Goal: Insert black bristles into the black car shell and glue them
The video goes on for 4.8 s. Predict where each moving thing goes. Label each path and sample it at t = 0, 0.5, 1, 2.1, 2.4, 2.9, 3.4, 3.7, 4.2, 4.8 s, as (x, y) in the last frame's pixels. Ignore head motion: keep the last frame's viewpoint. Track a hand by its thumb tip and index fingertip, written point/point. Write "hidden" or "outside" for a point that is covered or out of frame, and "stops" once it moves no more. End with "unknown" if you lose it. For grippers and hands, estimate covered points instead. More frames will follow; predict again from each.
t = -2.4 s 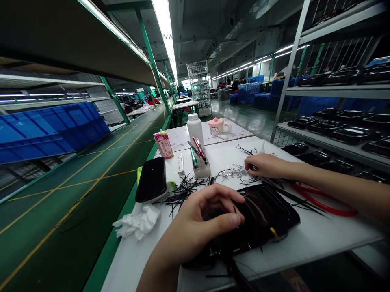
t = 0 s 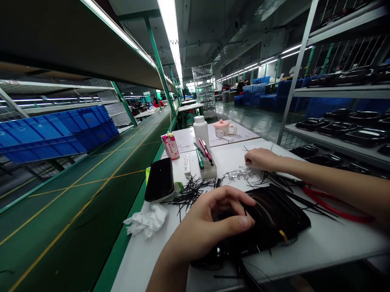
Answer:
black car shell: (262, 223) (261, 223) (258, 220) (253, 220) (253, 220) (253, 220) (254, 220) (253, 221) (251, 220) (257, 221)
thin black bristle: hidden (246, 149) (259, 209) (258, 214) (258, 214) (258, 214) (261, 216) (261, 218) (262, 216) (274, 231)
left hand: (260, 224)/(254, 208) (256, 210)/(247, 195) (261, 218)/(234, 206) (264, 223)/(239, 212) (263, 223)/(238, 213) (264, 221)/(239, 213) (266, 227)/(244, 216) (266, 240)/(244, 217) (267, 235)/(242, 216) (271, 234)/(246, 230)
right hand: (245, 167)/(248, 164) (241, 162)/(244, 162) (259, 207)/(264, 214) (253, 208)/(263, 218) (252, 207)/(262, 218) (253, 208)/(261, 219) (254, 217)/(261, 222) (255, 220)/(264, 223) (257, 217)/(263, 215) (271, 232)/(281, 240)

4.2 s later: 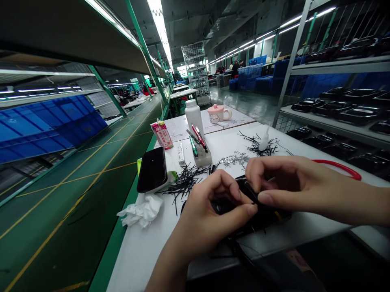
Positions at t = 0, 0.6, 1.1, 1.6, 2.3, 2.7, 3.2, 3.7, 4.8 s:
black car shell: (245, 206) (251, 207) (256, 214) (252, 210) (256, 209) (256, 206) (255, 210) (243, 209) (256, 202)
thin black bristle: (257, 202) (268, 216) (297, 228) (297, 234) (276, 231) (265, 234) (276, 233) (246, 235) (301, 227)
left hand: (261, 220)/(235, 204) (266, 219)/(240, 217) (296, 237)/(279, 242) (269, 226)/(268, 225) (259, 223)/(254, 214) (252, 218)/(256, 214) (253, 221)/(257, 215) (207, 201)/(207, 200) (270, 237)/(281, 228)
right hand: (251, 204)/(257, 200) (266, 217)/(276, 225) (300, 233)/(310, 241) (299, 229)/(310, 240) (279, 234)/(276, 237) (270, 243)/(268, 246) (284, 241)/(279, 244) (255, 240)/(249, 241) (284, 232)/(280, 247)

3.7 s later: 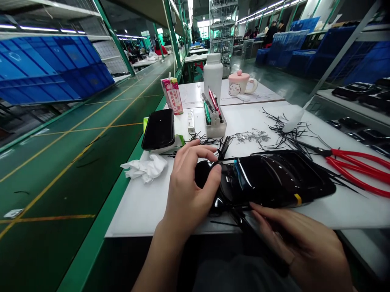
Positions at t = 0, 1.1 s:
black car shell: (259, 182) (277, 177)
thin black bristle: (251, 208) (326, 212)
left hand: (215, 167)/(217, 166) (285, 215)/(306, 208)
right hand: (261, 214)/(253, 214) (301, 213)/(284, 225)

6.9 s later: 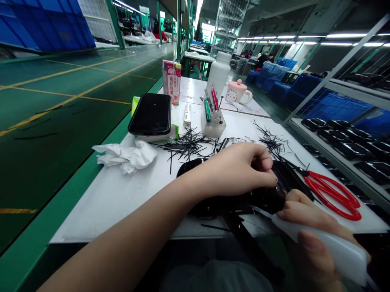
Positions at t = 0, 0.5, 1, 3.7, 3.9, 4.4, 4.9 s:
black car shell: (244, 195) (248, 193) (258, 191) (254, 187) stops
small white glue bottle: (320, 246) (295, 164) (286, 135) (300, 142) stops
black tweezers: hidden hidden (355, 186) hidden (316, 243) (319, 239) (321, 241)
left hand: (276, 185)/(265, 174) (272, 185)/(260, 172) (279, 184)/(265, 171) (250, 151)/(258, 140) (250, 153)/(261, 143) (253, 153)/(260, 143) (253, 153)/(259, 142)

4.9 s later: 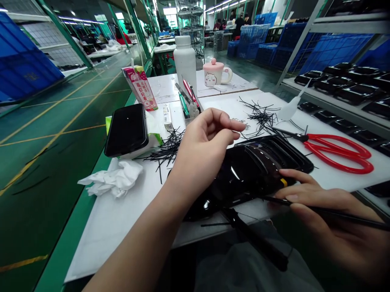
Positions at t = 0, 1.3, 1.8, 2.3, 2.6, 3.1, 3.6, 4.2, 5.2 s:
black tweezers: (326, 212) (325, 188) (310, 169) (349, 103) (287, 143) stops
thin metal rod: hidden hidden hidden hidden hidden (192, 107) (288, 52) (302, 186) hidden
left hand: (231, 141)/(230, 131) (234, 143)/(233, 134) (234, 142)/(233, 133) (230, 137)/(227, 129) (225, 136)/(220, 128) (213, 141)/(208, 131) (230, 149)/(237, 145) (240, 146)/(249, 145) (266, 221)/(254, 142)
right hand: (290, 205)/(290, 206) (278, 189)/(272, 192) (268, 179)/(269, 192) (308, 112)/(321, 121) (259, 127)/(273, 125) (176, 97)/(187, 103) outside/(335, 28) (329, 170)/(330, 188) unknown

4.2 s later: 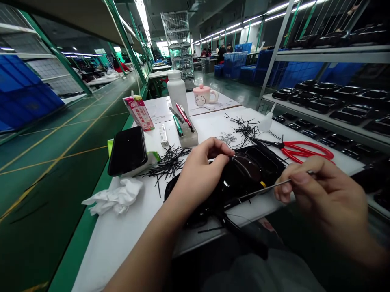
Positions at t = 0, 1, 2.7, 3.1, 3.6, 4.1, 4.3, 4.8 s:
black car shell: (232, 182) (232, 182) (239, 213) (219, 189) (227, 179) (229, 180) (222, 190) (223, 191)
black tweezers: (268, 152) (268, 152) (268, 152) (269, 152) (270, 152) (301, 170) (329, 185) (303, 222)
left hand: (226, 157)/(231, 156) (242, 213)/(231, 155) (105, 215)/(115, 190) (166, 211)/(156, 188) (206, 221)/(178, 177) (217, 219)/(199, 160) (207, 226)/(201, 162) (203, 218)/(190, 169)

